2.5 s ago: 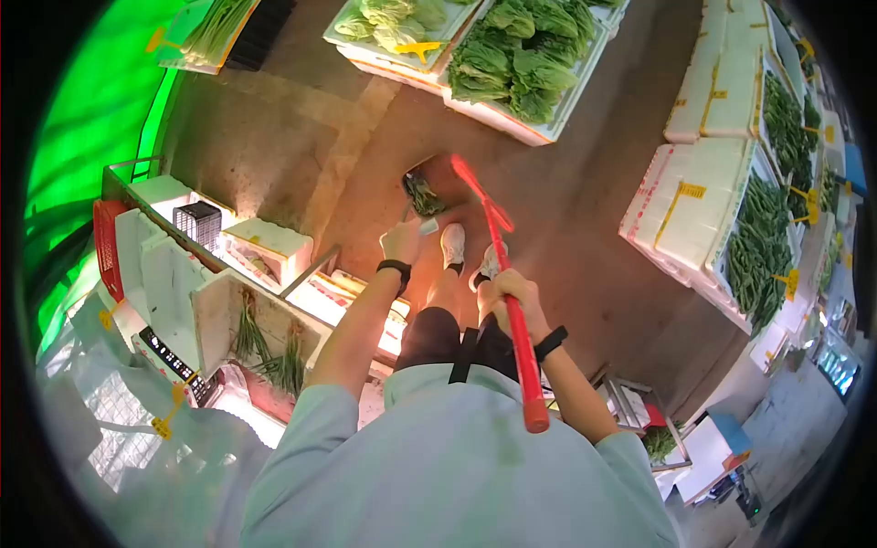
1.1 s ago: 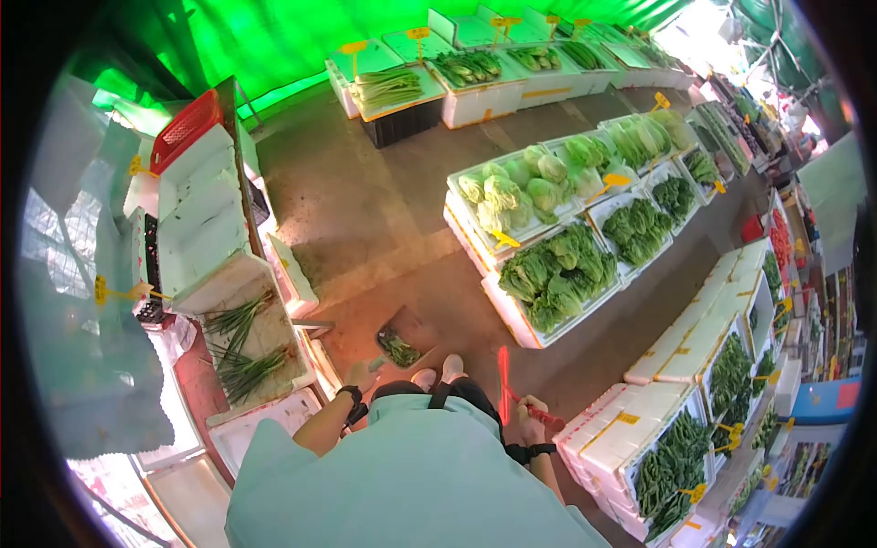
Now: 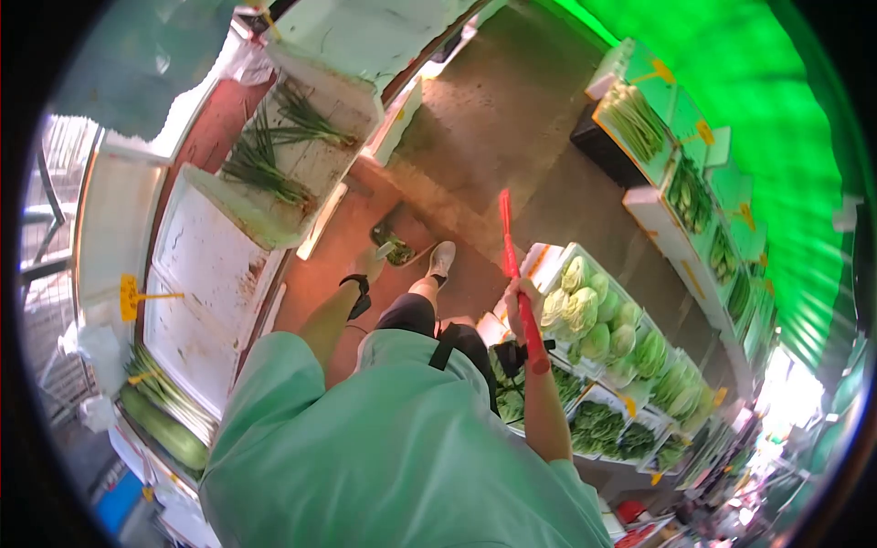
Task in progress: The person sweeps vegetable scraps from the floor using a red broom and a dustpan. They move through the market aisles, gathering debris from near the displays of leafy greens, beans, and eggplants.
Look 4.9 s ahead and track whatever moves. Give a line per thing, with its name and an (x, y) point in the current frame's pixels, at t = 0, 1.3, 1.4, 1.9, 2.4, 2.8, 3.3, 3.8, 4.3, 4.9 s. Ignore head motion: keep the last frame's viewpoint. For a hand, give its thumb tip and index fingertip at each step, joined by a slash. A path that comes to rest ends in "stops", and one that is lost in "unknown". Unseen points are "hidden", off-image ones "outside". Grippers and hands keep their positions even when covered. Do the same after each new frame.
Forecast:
red broom: (513, 260) (482, 214) (496, 214) (590, 195) (646, 161) (666, 134) (638, 110) (616, 74) (629, 81) (611, 72)
long-handled dustpan with vegetable scraps: (400, 237) (398, 217) (398, 218) (445, 181) (534, 86) (571, 59) (582, 63) stops
left hand: (383, 258)/(380, 261) (394, 260)/(392, 262) (393, 263)/(389, 265) (413, 216)/(407, 217) (498, 93)/(487, 92) (548, 56)/(535, 57) (574, 68)/(571, 69) (583, 73)/(581, 74) (579, 67)/(577, 69) (575, 68)/(572, 70)
right hand: (510, 293)/(515, 296) (517, 258)/(522, 252) (531, 258)/(534, 254) (611, 228)/(611, 232) (657, 178)/(656, 183) (663, 139)/(664, 140) (623, 108)/(627, 109) (612, 81)/(618, 82) (618, 80)/(624, 83) (601, 75)/(606, 76)

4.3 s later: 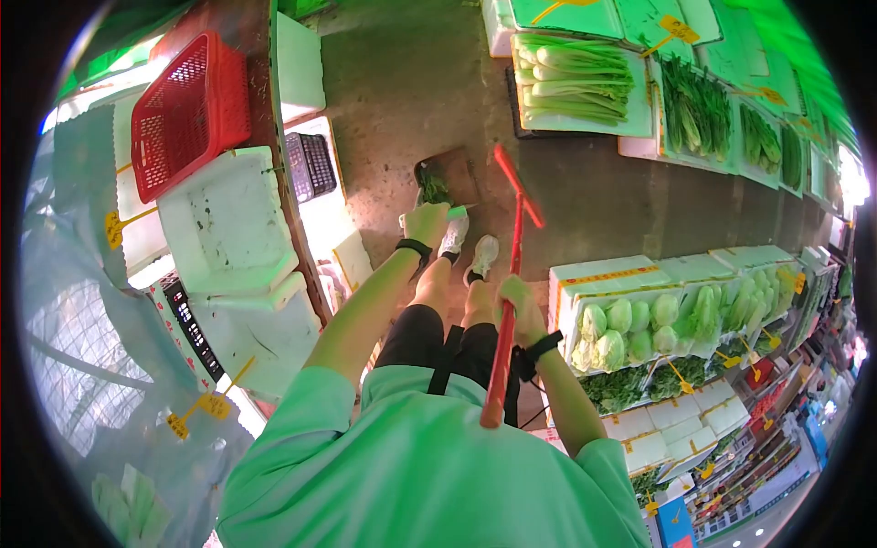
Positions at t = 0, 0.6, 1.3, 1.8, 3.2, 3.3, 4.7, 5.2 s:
red broom: (517, 253) (481, 274) (573, 340) (637, 400) (747, 277) (748, 273) (742, 258) (755, 283)
long-handled dustpan with vegetable scraps: (443, 182) (441, 187) (447, 220) (570, 262) (718, 211) (717, 208) stops
left hand: (444, 216)/(444, 217) (441, 224)/(440, 223) (416, 267)/(413, 254) (515, 280)/(511, 272) (706, 231)/(706, 229) stops
right hand: (492, 315)/(506, 306) (464, 354)/(470, 345) (567, 395)/(570, 394) (615, 434)/(615, 437) (748, 280)/(745, 285) (748, 276)/(746, 280) (733, 264)/(736, 265) (748, 306)/(752, 308)

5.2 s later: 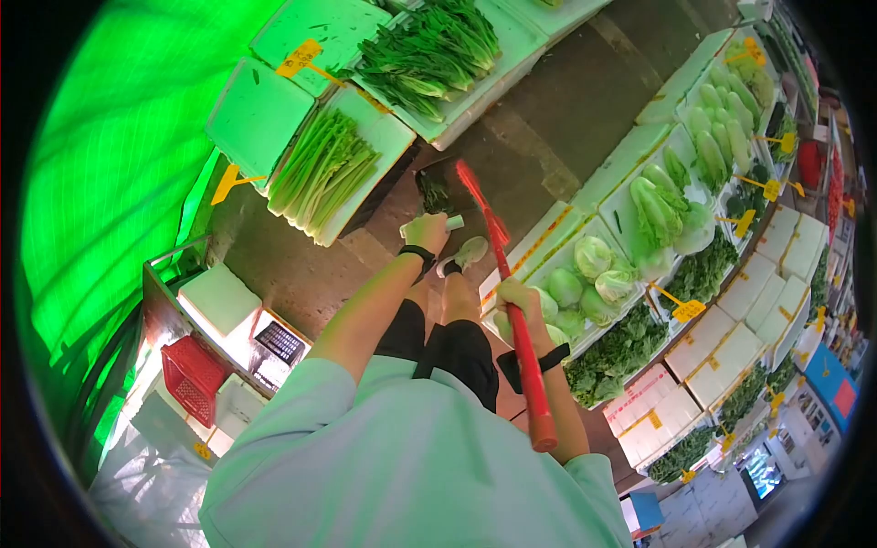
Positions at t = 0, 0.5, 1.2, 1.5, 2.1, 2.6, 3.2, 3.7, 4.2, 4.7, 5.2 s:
red broom: (503, 264) (476, 276) (466, 281) (472, 281) (479, 297) (470, 308) (457, 319) (461, 316) (460, 392) (452, 429) (434, 421)
long-handled dustpan with vegetable scraps: (438, 189) (426, 193) (406, 194) (406, 194) (402, 194) (406, 194) (399, 201) (424, 197) (447, 209) (439, 240) (426, 266)
left hand: (442, 228)/(441, 226) (415, 233)/(417, 230) (389, 228)/(384, 228) (378, 229)/(374, 229) (356, 229)/(353, 226) (360, 228)/(357, 225) (357, 232)/(353, 231) (377, 225)/(371, 221) (375, 215)/(363, 214) (381, 248)/(372, 244) (378, 274)/(374, 264)
right hand: (501, 313)/(511, 310) (467, 340)/(475, 329) (469, 361)/(478, 347) (478, 369)/(487, 356) (495, 385)/(502, 376) (480, 400)/(488, 391) (467, 389)/(474, 386) (463, 400)/(467, 395) (446, 416)/(449, 409) (439, 451)/(441, 452) (414, 451)/(418, 453)

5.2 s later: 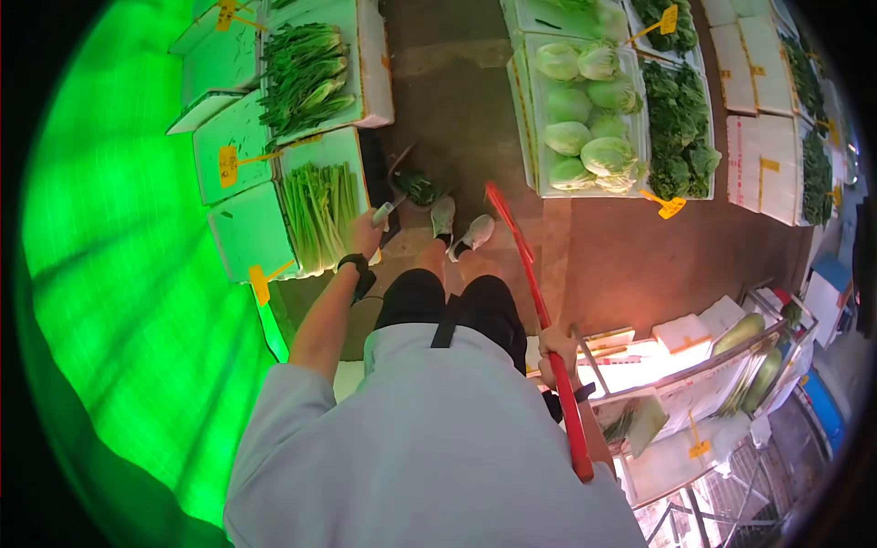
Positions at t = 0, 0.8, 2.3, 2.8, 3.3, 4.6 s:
red broom: (534, 288) (478, 264) (525, 292) (537, 299) (566, 326) (500, 287)
long-handled dustpan with vegetable scraps: (417, 175) (405, 162) (425, 158) (438, 155) (455, 156) (479, 179)
left hand: (386, 216)/(380, 213) (386, 188)/(382, 189) (407, 173)/(402, 172) (419, 166)/(415, 167) (425, 187)/(419, 187) (434, 209)/(435, 204)
right hand: (544, 338)/(549, 338) (486, 326)/(491, 320) (528, 350)/(531, 348) (527, 350)/(532, 347) (562, 421)/(572, 418) (478, 341)/(487, 341)

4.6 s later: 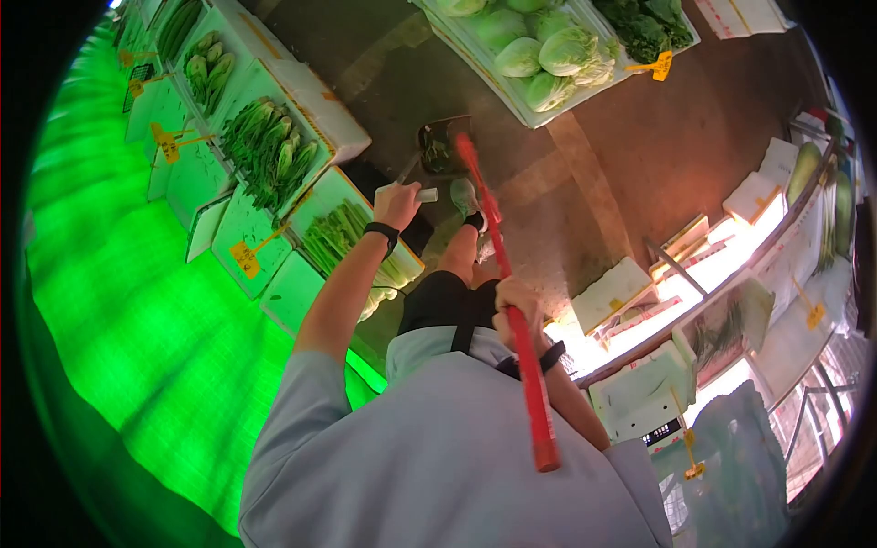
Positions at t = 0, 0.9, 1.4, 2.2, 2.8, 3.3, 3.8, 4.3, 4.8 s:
red broom: (497, 244) (547, 213) (502, 182) (362, 109) (293, 89) (306, 114) (294, 92) (335, 151) (297, 130)
long-handled dustpan with vegetable scraps: (443, 147) (392, 152) (374, 158) (347, 168) (330, 162) (335, 161) (344, 167) (340, 184) (341, 187)
left hand: (417, 199)/(416, 194) (381, 215)/(378, 215) (370, 223)/(365, 221) (361, 222)/(361, 229) (351, 173)/(350, 179) (360, 177)/(358, 183) (374, 196)/(371, 201) (365, 189)/(364, 194) (384, 220)/(383, 222)
right hand: (501, 312)/(509, 309) (679, 269)/(682, 268) (549, 220)/(553, 222) (409, 134)/(418, 133) (311, 115)/(312, 102) (343, 124)/(333, 111) (323, 109)/(321, 98) (376, 169)/(366, 158) (343, 111)/(335, 100)

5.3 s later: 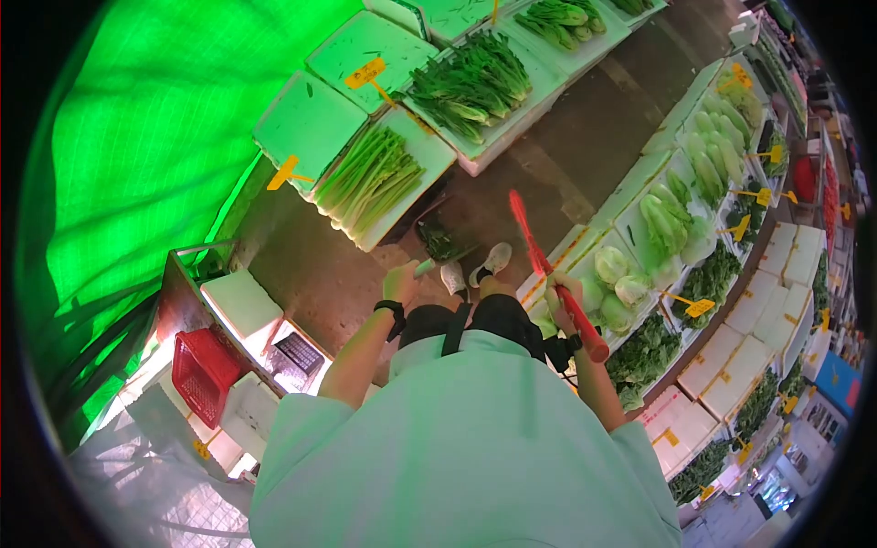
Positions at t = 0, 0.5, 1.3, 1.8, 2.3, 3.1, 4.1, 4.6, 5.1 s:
red broom: (544, 264) (520, 262) (472, 275) (492, 270) (453, 290) (442, 237) (488, 311) (596, 304) (676, 245)
long-handled dustpan with vegetable scraps: (444, 233) (437, 234) (438, 230) (424, 244) (417, 245) (395, 256) (404, 267) (494, 232) (624, 155)
left hand: (421, 276)/(419, 271) (423, 270)/(424, 264) (448, 259)/(447, 255) (424, 281)/(423, 278) (428, 276)/(428, 272) (405, 285)/(403, 286) (397, 313)/(393, 311) (444, 263)/(440, 260) (571, 150)/(571, 143)
right hand: (548, 292)/(553, 293) (529, 255)/(529, 264) (462, 317)/(471, 311) (479, 302)/(488, 301) (446, 330)/(454, 325) (437, 277)/(442, 271) (512, 356)/(518, 355) (597, 334)/(595, 340) (678, 259)/(676, 264)

